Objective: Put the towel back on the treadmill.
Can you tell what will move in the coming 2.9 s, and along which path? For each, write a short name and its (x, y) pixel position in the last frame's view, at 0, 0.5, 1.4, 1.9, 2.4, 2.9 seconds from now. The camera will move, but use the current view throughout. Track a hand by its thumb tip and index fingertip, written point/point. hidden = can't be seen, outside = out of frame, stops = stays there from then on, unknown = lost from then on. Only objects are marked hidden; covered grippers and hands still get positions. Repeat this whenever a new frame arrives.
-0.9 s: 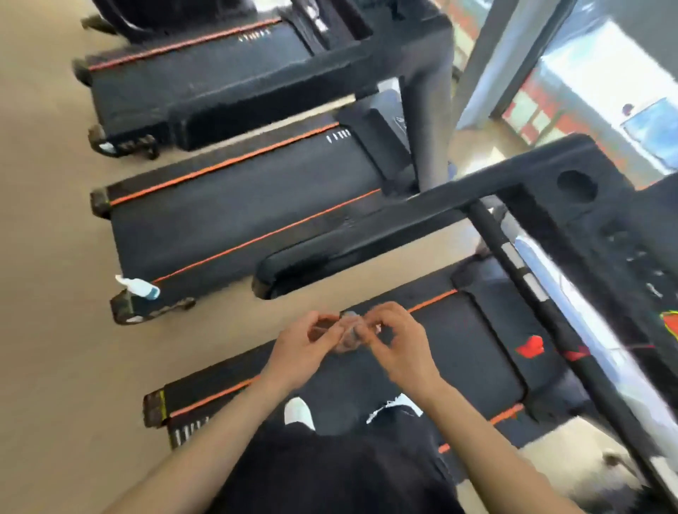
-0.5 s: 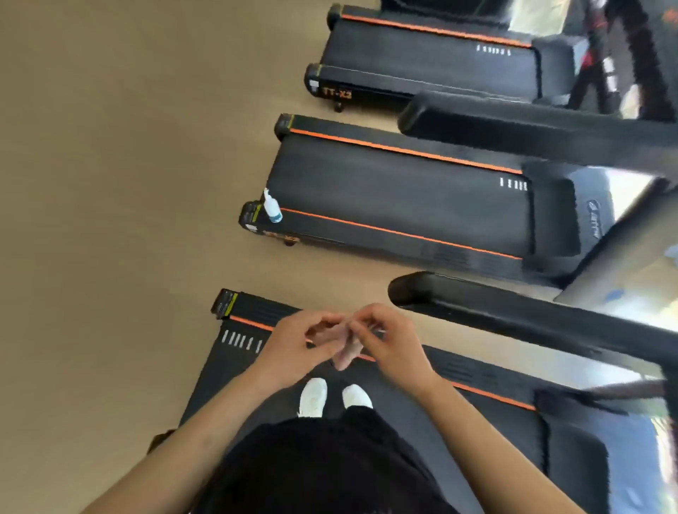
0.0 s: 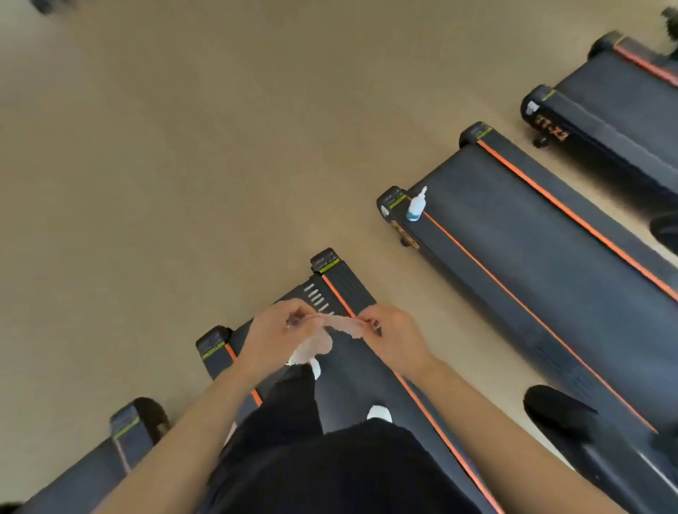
small pink towel: (323, 334) (221, 228) (291, 138) (353, 117) (395, 149) (433, 178)
left hand: (320, 318)/(319, 323) (186, 247)/(183, 247) (268, 122)/(267, 125) (343, 106)/(343, 108) (404, 134)/(402, 132) (452, 172)/(450, 173)
right hand: (361, 326)/(355, 326) (250, 208)/(243, 209) (311, 146)/(310, 147) (362, 142)/(361, 141) (401, 170)/(399, 169) (422, 186)/(421, 184)

